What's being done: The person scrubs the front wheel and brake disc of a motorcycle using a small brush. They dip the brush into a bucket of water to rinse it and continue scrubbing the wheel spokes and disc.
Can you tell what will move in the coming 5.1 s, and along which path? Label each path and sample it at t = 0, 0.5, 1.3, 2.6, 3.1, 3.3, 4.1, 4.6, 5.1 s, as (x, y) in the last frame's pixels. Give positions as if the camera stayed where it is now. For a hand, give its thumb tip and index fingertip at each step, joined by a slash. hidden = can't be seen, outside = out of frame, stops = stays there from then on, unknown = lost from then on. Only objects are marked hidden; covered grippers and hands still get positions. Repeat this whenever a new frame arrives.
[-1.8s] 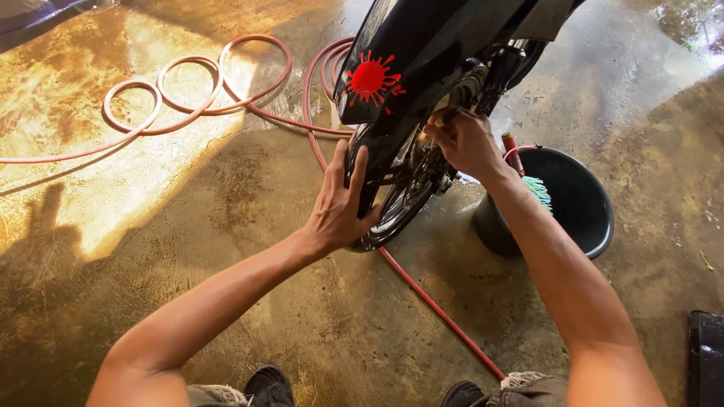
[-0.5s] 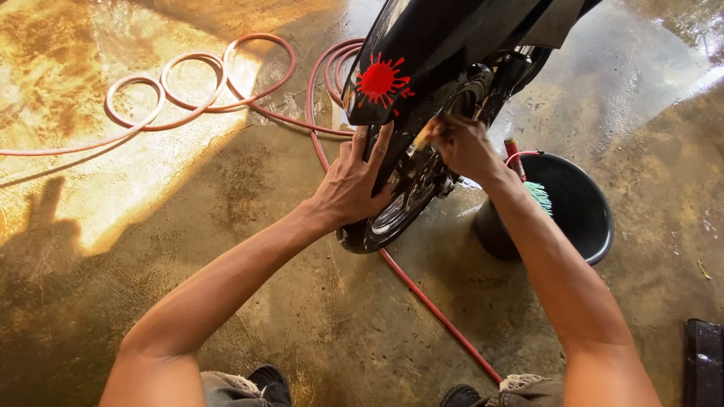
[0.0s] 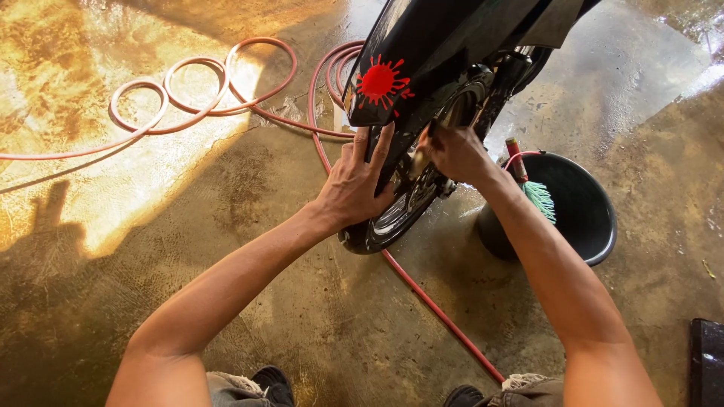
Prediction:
small wooden-handled paintbrush: (424, 149) (420, 147) (427, 144) (423, 139) (427, 137) (422, 141) (427, 144) (469, 132) (467, 151)
black motorcycle front wheel with brake disc: (415, 166) (415, 166) (415, 166) (415, 166) (415, 166) (415, 166) (414, 165) (410, 150) (411, 144)
left hand: (388, 186)/(390, 123) (388, 185)/(390, 123) (385, 184)/(387, 123) (384, 182)/(388, 121) (383, 181)/(385, 120) (382, 183)/(385, 123) (381, 182)/(385, 121) (363, 167)/(368, 101) (352, 150)/(359, 86)
right hand: (419, 146)/(427, 147) (411, 160)/(425, 165) (422, 147)/(430, 149) (414, 142)/(425, 143) (414, 143)/(426, 153) (416, 140)/(421, 148) (428, 143)/(432, 146) (465, 134)/(460, 122) (456, 145)/(457, 145)

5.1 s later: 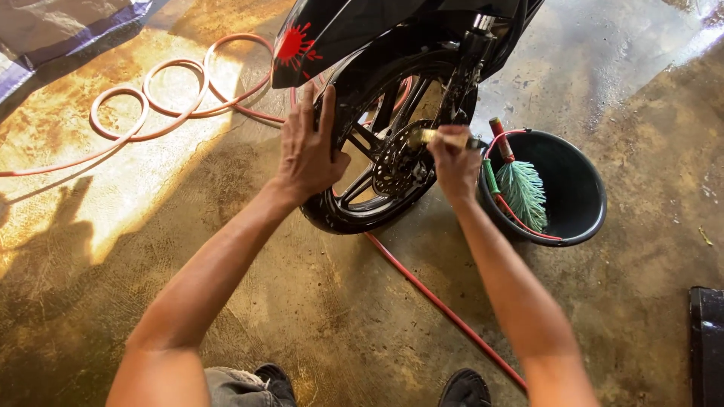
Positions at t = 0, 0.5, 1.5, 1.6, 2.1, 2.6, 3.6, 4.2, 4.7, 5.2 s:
small wooden-handled paintbrush: (449, 138) (431, 171) (428, 160) (421, 161) (419, 166) (421, 164) (506, 213) (504, 226) (503, 236) (500, 226)
black bucket with red handle: (543, 188) (543, 188) (543, 188) (543, 188) (543, 188) (543, 188) (543, 188) (545, 213) (553, 218) (547, 206)
black motorcycle front wheel with brake disc: (390, 138) (398, 135) (393, 130) (388, 130) (382, 131) (383, 130) (377, 129) stops
left hand: (335, 150)/(330, 86) (358, 122)/(342, 79) (347, 119)/(348, 78) (344, 119)/(346, 78) (339, 119)/(340, 78) (336, 119)/(336, 79) (452, 202)/(451, 182) (467, 221)/(472, 205) (470, 226)/(476, 215) (470, 218)/(471, 207)
right hand: (437, 133)/(439, 133) (412, 168)/(413, 156) (412, 152)/(409, 143) (406, 157)/(405, 152) (407, 160)/(405, 154) (407, 162)/(407, 153) (493, 227)/(494, 231) (514, 254)/(519, 254) (487, 230)/(495, 237) (492, 234)/(487, 228)

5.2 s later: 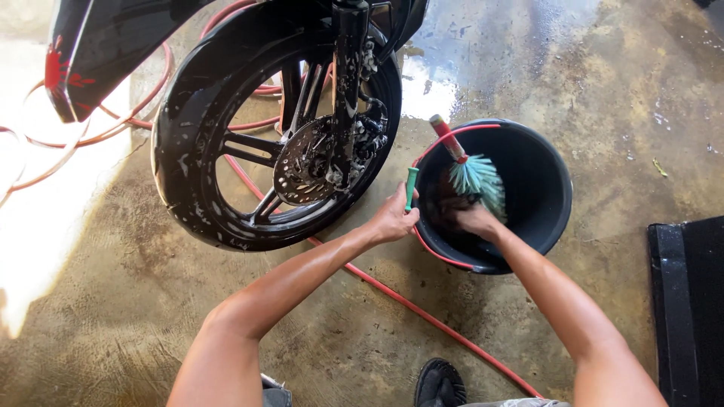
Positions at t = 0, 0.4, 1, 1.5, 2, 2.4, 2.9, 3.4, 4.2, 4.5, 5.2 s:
small wooden-handled paintbrush: (457, 205) (474, 168) (354, 163) (355, 183) (355, 178) (351, 174) (343, 173) (358, 174) (335, 171) (352, 173) (348, 177)
black bucket with red handle: (492, 197) (470, 169) (484, 185) stops
black motorcycle front wheel with brake disc: (277, 127) (277, 127) (294, 140) (306, 134) (308, 133) (301, 131) stops
left hand: (414, 211)/(415, 197) (424, 191)/(401, 182) (226, 136)/(235, 107) (244, 138)/(226, 88) (244, 138)/(224, 86) (239, 135)/(220, 83) (242, 136)/(220, 83) (238, 135)/(219, 85) stops
right hand: (448, 216)/(444, 208) (460, 168)/(458, 160) (337, 160)/(330, 146) (331, 181)/(330, 164) (338, 177)/(346, 154) (324, 176)/(329, 158) (323, 174)/(327, 153) (342, 170)/(344, 148) (318, 170)/(319, 149) (329, 172)/(335, 147) (331, 174)/(331, 154)

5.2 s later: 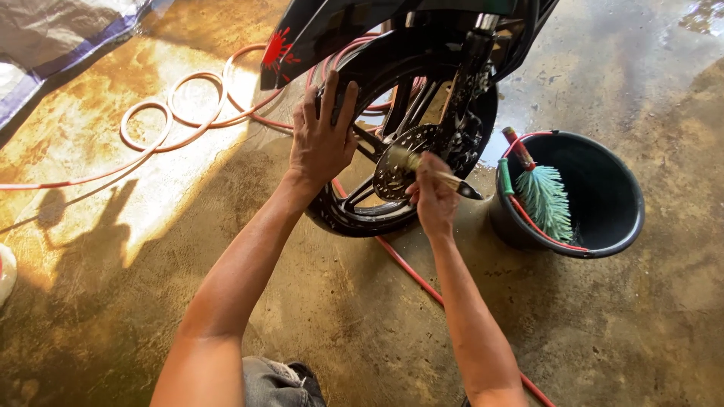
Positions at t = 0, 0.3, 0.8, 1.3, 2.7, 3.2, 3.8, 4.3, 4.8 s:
small wooden-handled paintbrush: (436, 174) (411, 186) (418, 195) (414, 193) (402, 210) (413, 207) (405, 207) (418, 196) (415, 183)
right hand: (422, 169)/(423, 153) (399, 187)/(398, 175) (401, 187)/(407, 169) (403, 190)/(404, 180) (387, 204)/(388, 187) (398, 200)/(400, 185) (391, 203)/(391, 189) (403, 189)/(406, 175) (399, 180)/(401, 168)

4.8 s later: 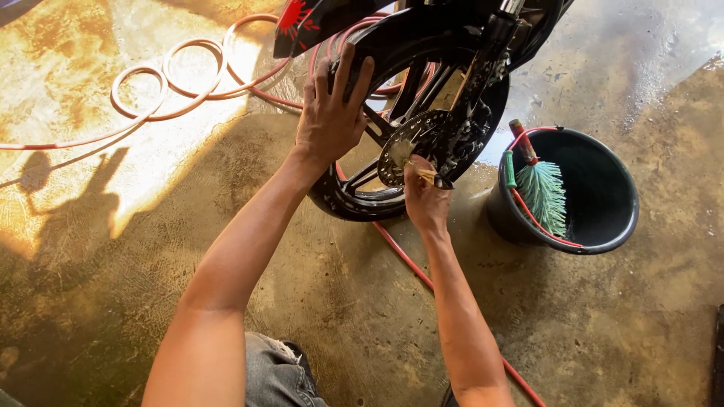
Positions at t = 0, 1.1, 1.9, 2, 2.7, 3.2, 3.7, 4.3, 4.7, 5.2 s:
small wooden-handled paintbrush: (423, 172) (444, 157) (444, 168) (424, 175) (426, 181) (421, 188) (428, 188) (434, 190) (432, 187) (428, 186)
left hand: (357, 108)/(367, 58) (360, 110)/(367, 61) (358, 109)/(367, 60) (357, 110)/(366, 59) (344, 120)/(356, 80) (346, 169)/(302, 151) (347, 177)/(301, 157) (347, 117)/(376, 48) (386, 126)/(408, 96) (367, 149)/(395, 116)
right hand: (408, 168)/(410, 155) (430, 150)/(435, 135) (426, 159)/(429, 144) (409, 168)/(408, 157) (413, 172)/(413, 163) (409, 181)/(409, 172) (415, 182)/(412, 181) (414, 182)/(420, 164) stops

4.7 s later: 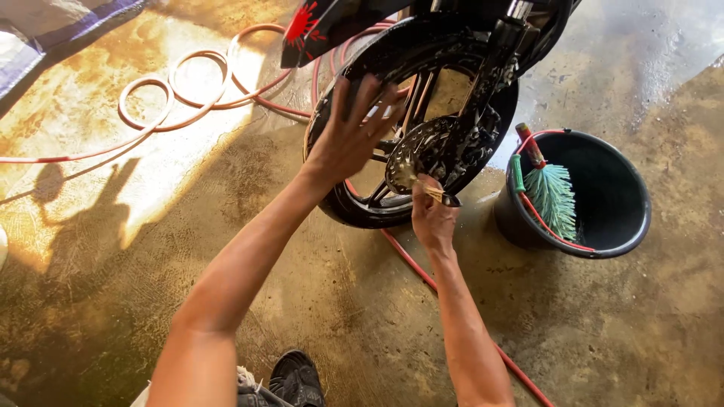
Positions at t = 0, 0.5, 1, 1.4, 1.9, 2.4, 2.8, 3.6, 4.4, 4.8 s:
small wooden-handled paintbrush: (430, 190) (426, 190) (424, 192) (423, 189) (425, 194) (432, 198) (409, 202) (420, 196) (422, 186) (419, 187)
left hand: (381, 131)/(402, 101) (363, 154)/(390, 120) (357, 138)/(374, 101) (356, 138)/(373, 101) (355, 138)/(371, 104) (355, 139)/(374, 105) (354, 139)/(373, 105) (356, 138)/(363, 116) (350, 134)/(362, 96) (350, 133)/(365, 95)
right hand: (415, 185)/(417, 176) (412, 185)/(415, 172) (405, 181)/(412, 165) (407, 185)/(407, 173) (407, 183)/(410, 169) (419, 191)/(421, 179) (397, 192)/(396, 179) (403, 188)/(404, 177) (411, 179)/(411, 166) (406, 177)/(407, 164)

